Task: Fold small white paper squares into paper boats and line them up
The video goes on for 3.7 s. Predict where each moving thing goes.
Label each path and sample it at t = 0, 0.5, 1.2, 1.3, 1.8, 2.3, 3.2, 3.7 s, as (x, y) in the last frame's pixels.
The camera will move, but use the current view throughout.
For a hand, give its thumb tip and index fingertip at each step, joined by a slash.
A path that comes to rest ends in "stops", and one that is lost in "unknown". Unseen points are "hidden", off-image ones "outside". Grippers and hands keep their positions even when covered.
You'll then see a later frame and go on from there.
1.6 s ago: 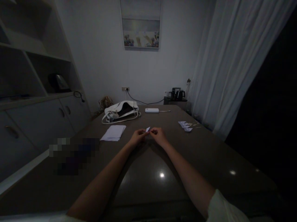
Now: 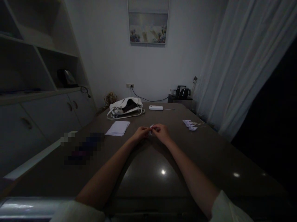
small folded white paper boat: (151, 129) (151, 131) (153, 127) (153, 128) (155, 126) (177, 119) (195, 132) (195, 131)
right hand: (152, 129)/(151, 128) (154, 126)/(154, 127) (157, 125)/(157, 126) (157, 125)/(157, 126) (160, 125)/(159, 125) (183, 119)/(182, 119) (200, 130)/(198, 131) (200, 130)/(198, 130)

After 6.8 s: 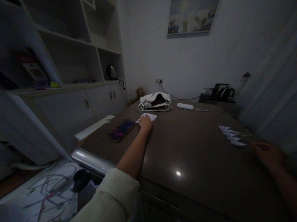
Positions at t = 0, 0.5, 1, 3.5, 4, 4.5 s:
white paper square: (148, 118) (148, 118) (148, 118) (181, 127) stops
left hand: (153, 121)/(147, 117) (153, 120)/(147, 117) (152, 121)/(148, 117) (176, 128)/(177, 121) (181, 127)/(178, 127) (179, 127)/(180, 126)

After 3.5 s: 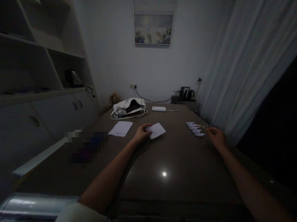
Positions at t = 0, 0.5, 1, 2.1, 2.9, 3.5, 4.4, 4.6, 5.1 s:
white paper square: (156, 131) (157, 129) (156, 131) (156, 135) (156, 137) (157, 140) (155, 139) (154, 137) (156, 140)
left hand: (151, 132)/(151, 125) (155, 131)/(153, 131) (153, 131)/(155, 129) (156, 133)/(155, 132) (155, 132)/(154, 135) (158, 134)/(157, 137) (156, 134)/(155, 136) (155, 133)/(154, 135) (157, 134)/(156, 136)

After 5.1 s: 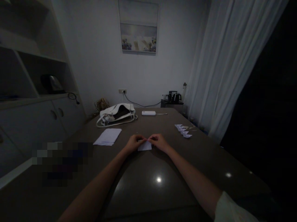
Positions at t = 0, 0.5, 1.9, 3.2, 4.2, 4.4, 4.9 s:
white paper square: (145, 146) (147, 141) (147, 141) (144, 142) (147, 142) stops
left hand: (146, 139)/(146, 142) (145, 135)/(144, 141) (144, 137)/(144, 140) (145, 136)/(145, 137) stops
right hand: (148, 140)/(148, 141) (150, 136)/(151, 137) (150, 133)/(149, 137) (147, 139)/(148, 141) stops

